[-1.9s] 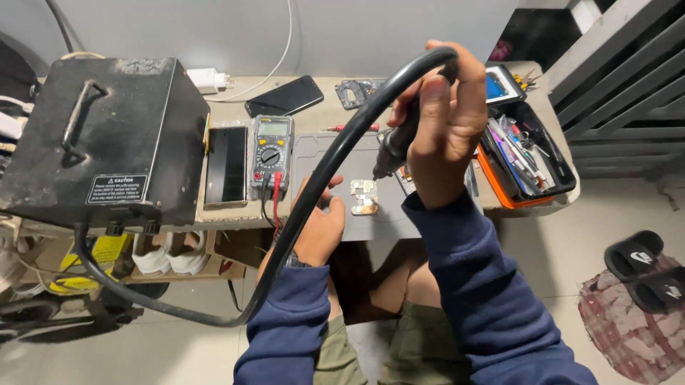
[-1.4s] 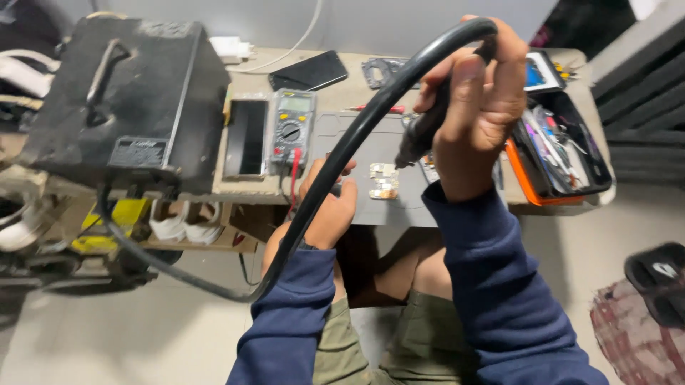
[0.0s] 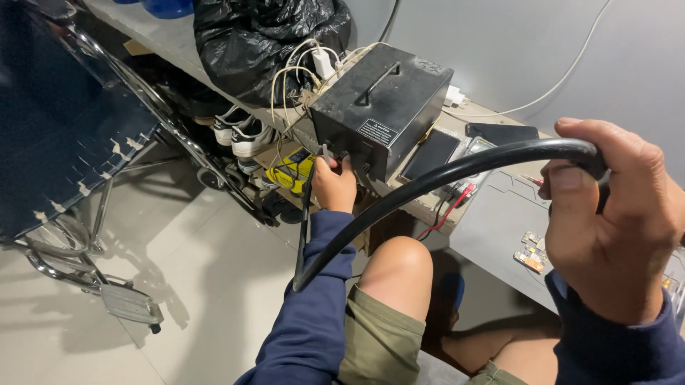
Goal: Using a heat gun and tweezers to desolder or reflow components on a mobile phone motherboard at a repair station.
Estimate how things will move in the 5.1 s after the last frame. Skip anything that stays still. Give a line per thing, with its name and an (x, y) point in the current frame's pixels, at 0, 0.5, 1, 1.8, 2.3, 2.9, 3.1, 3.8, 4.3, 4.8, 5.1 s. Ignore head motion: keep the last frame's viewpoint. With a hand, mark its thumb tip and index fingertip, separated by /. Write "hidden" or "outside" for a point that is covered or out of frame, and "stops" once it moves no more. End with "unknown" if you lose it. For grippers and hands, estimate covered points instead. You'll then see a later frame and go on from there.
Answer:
black hot air gun with hose: (591, 184) (621, 184) (678, 200) (644, 213) (644, 225) (646, 224) (653, 225) (643, 222) (650, 221) (644, 222) (654, 221)
metal tweezers: hidden hidden (459, 232) hidden hidden hidden hidden hidden (501, 219) (501, 220) (497, 227)
left hand: (347, 159)/(335, 167) (342, 158)/(329, 172) (468, 245)/(459, 236) (514, 270)/(506, 242) (519, 266)/(502, 241) (519, 262)/(501, 240) (520, 257)/(500, 241) (512, 249)/(506, 238) (494, 231)/(498, 232) (500, 230)/(496, 232) (503, 234)/(500, 233)
right hand: (572, 156)/(573, 130) (601, 173)/(637, 135) (669, 195)/outside (662, 205)/outside (671, 219)/outside (663, 218)/outside (671, 219)/outside (664, 213)/outside (673, 212)/outside (668, 213)/outside (677, 212)/outside

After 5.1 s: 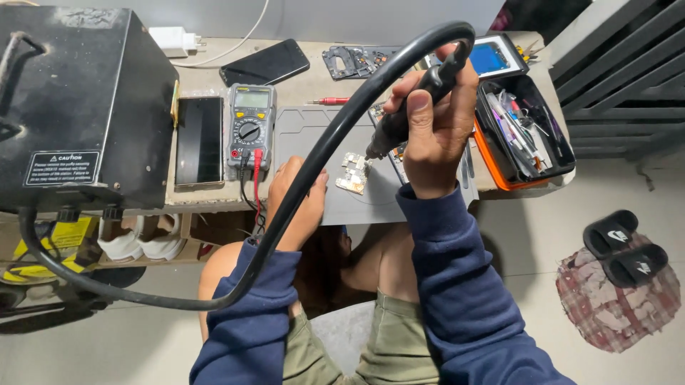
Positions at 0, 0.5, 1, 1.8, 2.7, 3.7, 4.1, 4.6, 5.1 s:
metal tweezers: (309, 173) (309, 190) (309, 193) hidden hidden hidden (321, 196) (323, 193) (345, 196)
left hand: (319, 176)/(316, 176) (320, 177)/(320, 177) (321, 178)/(318, 178) (321, 179)/(320, 179) (321, 179)/(320, 178) (326, 179)/(314, 181) (337, 192)/(333, 182) (336, 187)/(331, 189) (358, 193)/(350, 190)
right hand: (418, 93)/(441, 49) (411, 99)/(430, 52) (424, 93)/(443, 51) (411, 103)/(432, 58) (406, 107)/(424, 64) (413, 105)/(432, 62) (415, 105)/(434, 61) (421, 98)/(444, 55) (411, 103)/(434, 56)

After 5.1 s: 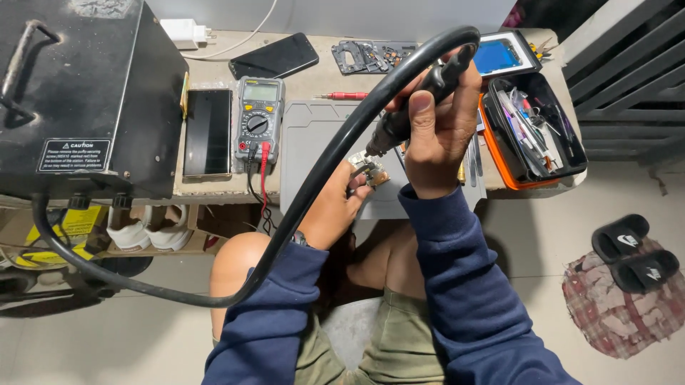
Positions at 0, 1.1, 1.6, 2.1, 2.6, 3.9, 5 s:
black hot air gun with hose: (411, 106) (413, 104) (421, 104) (419, 106) (426, 107) (390, 105) (407, 105)
metal tweezers: (351, 190) hidden hidden (377, 189) (349, 208) (310, 152) (318, 162)
left hand: (365, 187)/(356, 184) (351, 170)/(338, 172) (357, 187)/(344, 185) (368, 192)/(366, 204) (358, 196)/(368, 188) (318, 155)/(317, 144) (328, 163)/(326, 159)
right hand: (422, 95)/(446, 48) (425, 87)/(459, 41) (431, 90)/(461, 47) (429, 91)/(459, 50) (441, 90)/(464, 47) (401, 83)/(425, 43) (421, 83)/(444, 41)

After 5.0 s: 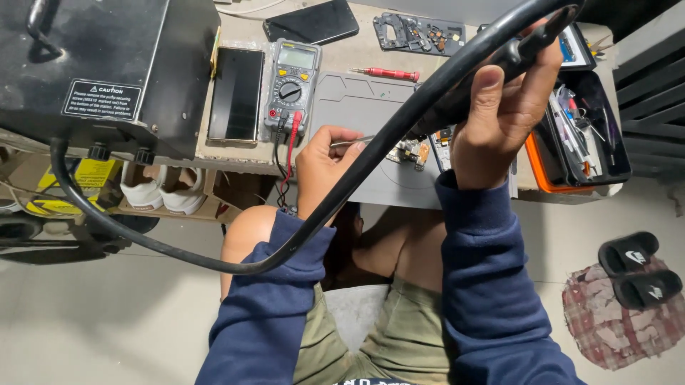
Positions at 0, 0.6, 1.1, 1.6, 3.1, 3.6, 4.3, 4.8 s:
metal tweezers: (350, 142) (363, 141) (366, 143) (369, 149) (375, 147) stops
left hand: (361, 144)/(359, 140) (355, 145)/(355, 145) (355, 148)/(356, 151) (355, 151)/(360, 150) (347, 151)/(353, 159) (347, 152)/(353, 159) (357, 147)/(352, 164) (362, 148)/(354, 162)
right hand: (491, 69)/(525, 23) (484, 52)/(510, 10) (490, 53)/(516, 9) (490, 59)/(514, 16) (500, 66)/(526, 21) (496, 67)/(523, 23) (494, 71)/(522, 23) (501, 69)/(521, 26)

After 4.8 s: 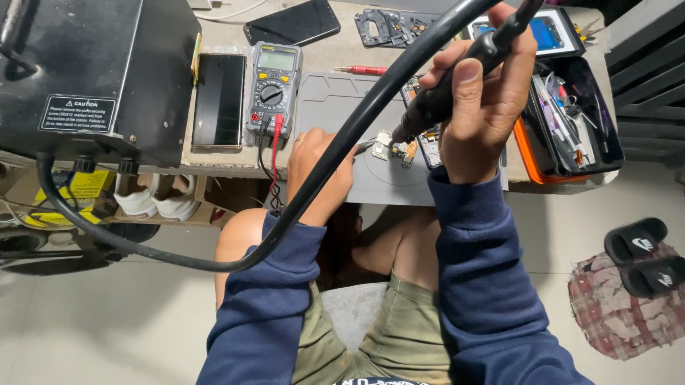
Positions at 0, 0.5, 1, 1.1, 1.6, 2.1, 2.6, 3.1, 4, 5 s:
black hot air gun with hose: (448, 88) (449, 83) (447, 84) (445, 84) (447, 85) (442, 85) (442, 85) (450, 87) (439, 87) (429, 73)
metal tweezers: (363, 147) (363, 147) (363, 146) (363, 145) (364, 148) (365, 145) (365, 145) hidden hidden (348, 128)
left hand: (347, 146)/(340, 161) (343, 145)/(339, 161) (339, 145)/(337, 165) (347, 145)/(340, 161) (340, 151)/(348, 160) (352, 144)/(334, 161) (349, 142)/(329, 163) (326, 156)/(329, 170) (313, 154)/(330, 151) (332, 146)/(322, 148)
right hand: (470, 60)/(491, 15) (475, 54)/(501, 10) (469, 55)/(500, 7) (467, 57)/(495, 9) (469, 58)/(499, 8) (465, 57)/(491, 8) (464, 56)/(493, 8) (473, 59)/(504, 10) (458, 58)/(483, 7) (450, 36)/outside

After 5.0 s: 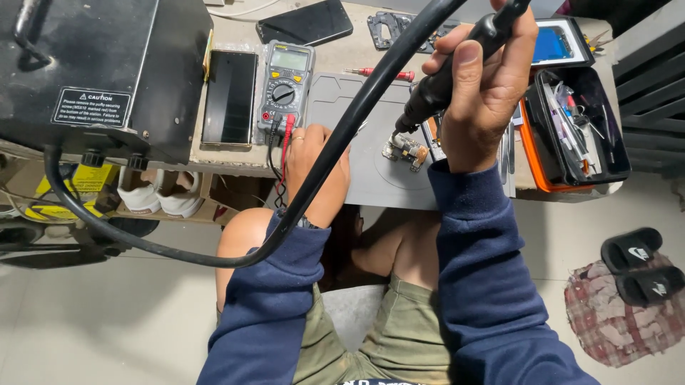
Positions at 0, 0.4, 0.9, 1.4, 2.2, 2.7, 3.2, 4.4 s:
right hand: (471, 40)/outside (473, 48)/(495, 5) (478, 46)/(501, 5) (476, 41)/outside (467, 46)/(490, 3) (470, 49)/(488, 8) (478, 50)/(498, 6) (481, 40)/outside

